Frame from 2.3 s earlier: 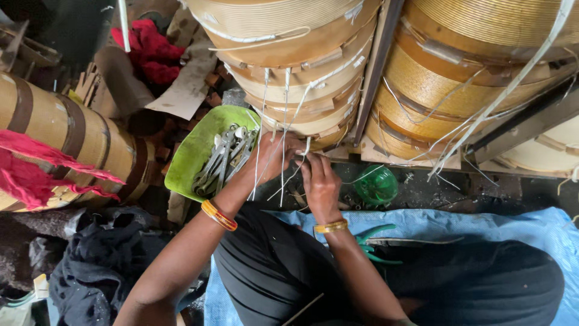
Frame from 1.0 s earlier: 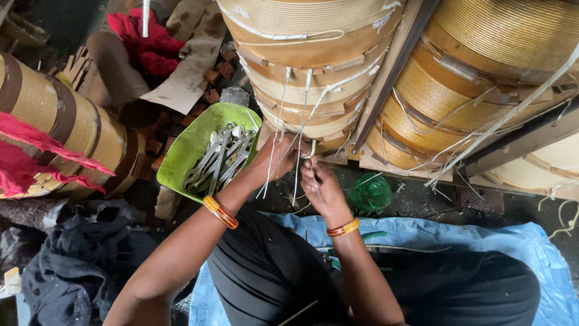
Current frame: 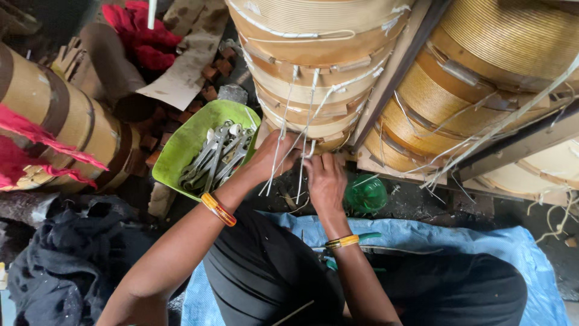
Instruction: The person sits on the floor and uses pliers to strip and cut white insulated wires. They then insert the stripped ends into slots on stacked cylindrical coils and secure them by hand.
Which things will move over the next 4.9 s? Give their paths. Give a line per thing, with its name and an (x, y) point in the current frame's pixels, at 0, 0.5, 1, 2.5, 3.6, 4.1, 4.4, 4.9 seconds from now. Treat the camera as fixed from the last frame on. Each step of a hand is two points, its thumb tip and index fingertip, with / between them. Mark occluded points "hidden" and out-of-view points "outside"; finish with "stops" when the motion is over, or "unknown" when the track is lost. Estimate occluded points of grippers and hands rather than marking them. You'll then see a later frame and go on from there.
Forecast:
green-handled pliers: (356, 246) (356, 246) (356, 246) (350, 251) (302, 188) (307, 226) (348, 247) (371, 241)
left hand: (296, 154)/(307, 147) (296, 154)/(305, 149) (297, 153)/(306, 149) (299, 167)/(308, 150) (304, 159)/(311, 143) (292, 158)/(300, 148) (303, 166)/(309, 147) (314, 175)/(307, 159)
right hand: (305, 161)/(314, 162) (311, 164)/(322, 162) (324, 165)/(333, 165) (350, 267)/(344, 242) (295, 178)/(296, 173) (295, 228)/(300, 233) (339, 249)/(347, 244) (375, 247)/(379, 238)

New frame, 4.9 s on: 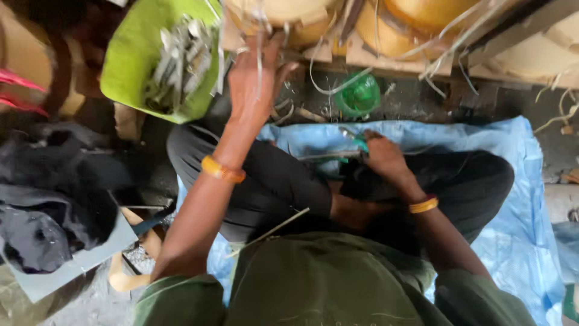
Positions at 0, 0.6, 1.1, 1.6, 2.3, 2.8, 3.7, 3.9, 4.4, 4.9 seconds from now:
green-handled pliers: (358, 142) (349, 154) (322, 157) (325, 160) (327, 161) (331, 166) stops
white insulating sleeve: (271, 231) (286, 181) (268, 154) (276, 160) (267, 173) (258, 217) outside (262, 54) (257, 104) (232, 148)
thin coil lead wire: (241, 10) (241, 10) (241, 10) (241, 10) (241, 10) (241, 10) (252, 0) (257, 3) (252, 14) (259, 14)
left hand: (290, 68)/(280, 45) (287, 170)/(282, 154) (293, 148)/(303, 121) (301, 161)/(315, 123) (295, 172)/(310, 127) (294, 177)/(312, 144) outside outside outside outside
right hand: (362, 149)/(367, 139) (339, 165)/(342, 162) (319, 169)/(312, 150) (318, 170)/(313, 147) (322, 174)/(319, 163) (295, 157)/(292, 150) outside outside (280, 50)/(274, 36) (270, 97)/(264, 79)

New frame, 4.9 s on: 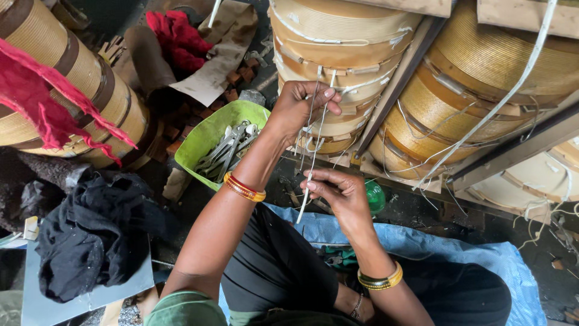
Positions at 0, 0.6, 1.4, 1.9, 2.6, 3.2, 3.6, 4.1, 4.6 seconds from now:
white insulating sleeve: (304, 200) (305, 207) (321, 131) (329, 128) (329, 113) (329, 107) (331, 95) (333, 89) (333, 89)
thin coil lead wire: (319, 136) (320, 138) (319, 149) (329, 144) (329, 144) (327, 140) (325, 140) (327, 131) (324, 143)
left hand: (333, 91)/(338, 99) (335, 93)/(339, 99) (333, 91)/(337, 98) (336, 90)/(330, 102) (335, 89)/(333, 86) (327, 96)/(336, 119) (320, 91)/(335, 100) (291, 69)/(288, 70) (311, 80)/(308, 87)
right hand: (309, 184)/(307, 173) (311, 187)/(308, 175) (327, 105)/(339, 105) (321, 117)/(315, 125) (324, 128)/(316, 131) (328, 127)/(315, 138) (339, 118)/(326, 114) (307, 120)/(302, 116) (297, 135)/(292, 134)

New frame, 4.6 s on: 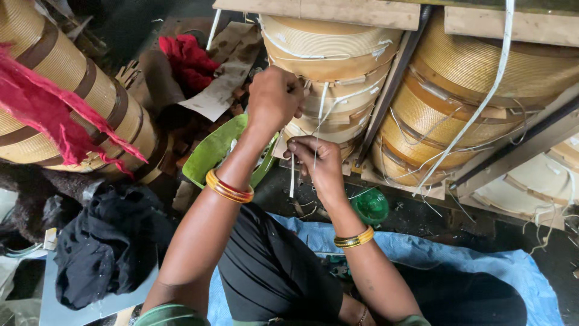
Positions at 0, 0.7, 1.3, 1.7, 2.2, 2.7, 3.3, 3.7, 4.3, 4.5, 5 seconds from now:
short white insulating sleeve: (292, 177) (281, 204) (280, 203) (299, 161) (300, 132) (300, 130) (297, 131) (296, 125) (293, 116) (296, 109) (298, 90)
thin coil lead wire: (297, 131) (291, 148) (292, 147) (301, 132) (297, 150) (297, 152) (293, 148) (291, 147) (287, 146) (287, 146) (280, 142)
left hand: (303, 93)/(301, 100) (310, 92)/(308, 100) (309, 91)/(307, 100) (310, 94)/(309, 101) (307, 96)/(310, 101) (305, 96)/(311, 99) (311, 94)/(299, 101) (304, 100)/(306, 110) (298, 99)/(302, 114) (308, 85)/(308, 100) (299, 90)/(306, 107)
right hand: (293, 146)/(288, 145) (286, 182)/(286, 177) (285, 180)/(284, 175) (301, 131)/(316, 128) (305, 103)/(310, 105) (302, 114)/(295, 117) (297, 121)/(293, 123) (299, 116)/(289, 119) (294, 134)/(283, 135) (292, 135)/(283, 140) (303, 137)/(288, 140)

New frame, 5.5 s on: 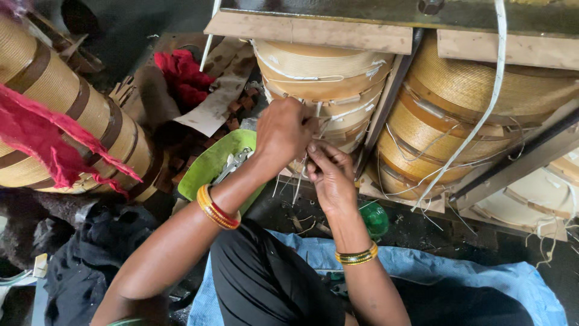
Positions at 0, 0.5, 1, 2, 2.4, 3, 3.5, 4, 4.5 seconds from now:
thin coil lead wire: (301, 174) (303, 169) (298, 163) (289, 174) (290, 171) (285, 173) (285, 172) (289, 167) (284, 175)
thin coil lead wire: (278, 179) (290, 118) (339, 138) (344, 139) (323, 128) (340, 141) (309, 134) (313, 162) (314, 138)
left hand: (314, 123)/(311, 121) (295, 126)/(305, 115) (300, 122)/(299, 114) (302, 126)/(309, 117) (302, 123)/(310, 117) (301, 123)/(307, 118) stops
right hand: (313, 149)/(310, 144) (317, 132)/(313, 129) (305, 137)/(300, 130) (313, 128)/(300, 131) (318, 131)/(309, 136) (315, 129)/(318, 129) (313, 139)/(321, 136) (327, 135)/(331, 139) (305, 133)/(309, 136)

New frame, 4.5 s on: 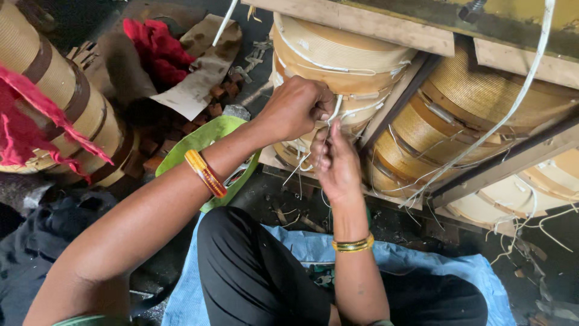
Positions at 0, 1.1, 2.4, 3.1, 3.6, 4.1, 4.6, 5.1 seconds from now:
green-handled pliers: (321, 275) (321, 275) (321, 275) (321, 275) (336, 274) (308, 199) (314, 165) (316, 163)
thin coil lead wire: (299, 167) (300, 161) (299, 163) (305, 162) (310, 161) (307, 164) hidden hidden
thin coil lead wire: (327, 131) (328, 119) (331, 131) (331, 145) (332, 155) (332, 154) stops

